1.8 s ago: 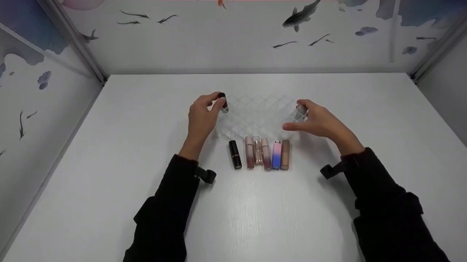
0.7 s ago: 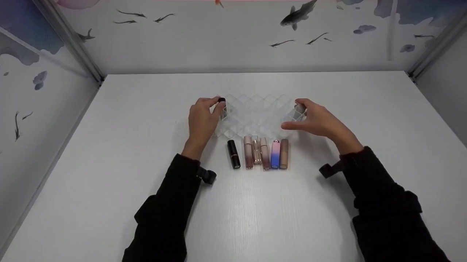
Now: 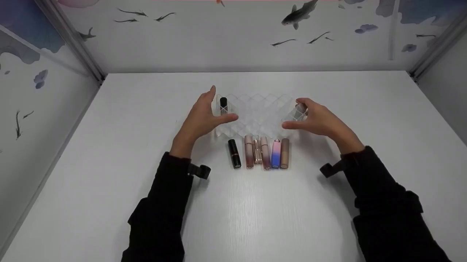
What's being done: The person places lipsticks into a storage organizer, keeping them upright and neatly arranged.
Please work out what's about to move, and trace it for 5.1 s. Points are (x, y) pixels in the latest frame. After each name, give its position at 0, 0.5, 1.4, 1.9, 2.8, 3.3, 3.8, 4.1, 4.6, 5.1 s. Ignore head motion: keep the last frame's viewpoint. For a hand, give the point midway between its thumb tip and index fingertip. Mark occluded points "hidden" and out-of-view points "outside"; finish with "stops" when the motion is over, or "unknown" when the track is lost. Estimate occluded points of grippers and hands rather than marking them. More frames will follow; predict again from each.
left hand: (229, 103) (230, 113) stops
right hand: (293, 114) (294, 113) (293, 113) (294, 113) (294, 104) (291, 138) (291, 145) (291, 148) (295, 152) (299, 154)

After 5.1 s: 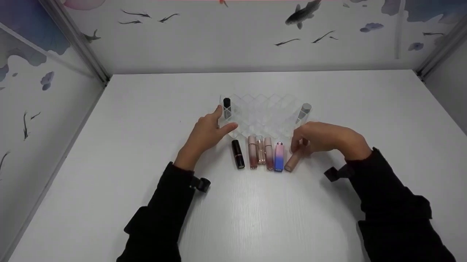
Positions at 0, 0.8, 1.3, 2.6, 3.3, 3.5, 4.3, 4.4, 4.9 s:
tan lipstick tube: (295, 157) (293, 149) (281, 128) (271, 120) (266, 120) (265, 119) (264, 115) stops
left hand: (232, 116) (232, 116) (233, 116) (252, 119) (259, 124) (258, 122) (255, 119) stops
right hand: (302, 155) (301, 147) (291, 131) (282, 123) (279, 124) (279, 124) (280, 119) stops

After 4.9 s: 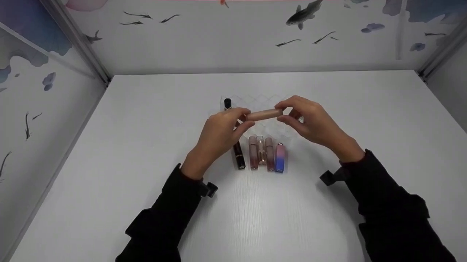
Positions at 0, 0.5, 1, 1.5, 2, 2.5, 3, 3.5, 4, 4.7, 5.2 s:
tan lipstick tube: (264, 114) (263, 116) (262, 113) (268, 122) (268, 122) (271, 124) (272, 125) (272, 126) (272, 126) (277, 121) (281, 116)
left hand: (255, 120) (256, 127) (256, 125) (267, 141) (269, 140) (273, 145) (276, 146) (275, 147) (275, 147) (248, 118) (234, 115)
right hand: (280, 117) (276, 112) (277, 108) (275, 111) (275, 108) (273, 111) (272, 113) (271, 114) (272, 114) (278, 107) (284, 102)

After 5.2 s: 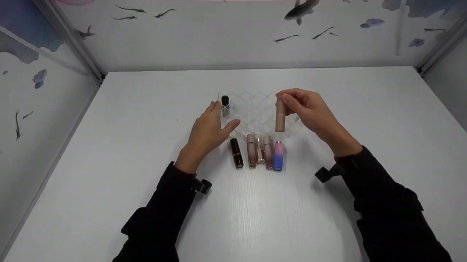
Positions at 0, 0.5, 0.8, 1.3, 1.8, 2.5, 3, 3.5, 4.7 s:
tan lipstick tube: (280, 114) (282, 112) (285, 106) (292, 96) (294, 93) (294, 97) (294, 97) (292, 103) (290, 110)
right hand: (282, 100) (285, 97) (291, 92) (300, 83) (301, 84) (299, 88) (298, 90) (295, 96) (293, 106)

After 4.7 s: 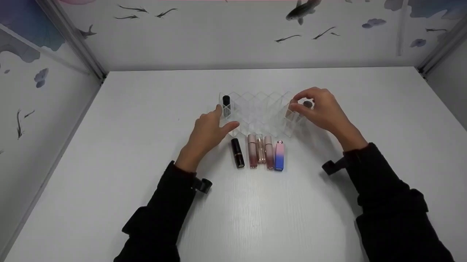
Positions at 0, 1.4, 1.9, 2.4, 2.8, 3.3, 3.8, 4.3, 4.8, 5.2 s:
left hand: (233, 115) (233, 115) (233, 115) (233, 115) (233, 115) (229, 110) (239, 120) (239, 135) (237, 144) (237, 144)

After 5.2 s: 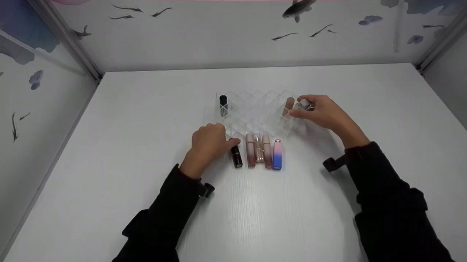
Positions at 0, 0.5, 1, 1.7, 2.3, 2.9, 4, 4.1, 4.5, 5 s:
black lipstick with gold band: (236, 153) (232, 155) (223, 155) (224, 150) (238, 140) (253, 111) stops
left hand: (234, 143) (232, 146) (228, 144) (226, 141) (243, 131) (248, 109) stops
right hand: (297, 107) (297, 107) (297, 107) (297, 107) (297, 107) (296, 107) (297, 106) (296, 106) (296, 92) (271, 113)

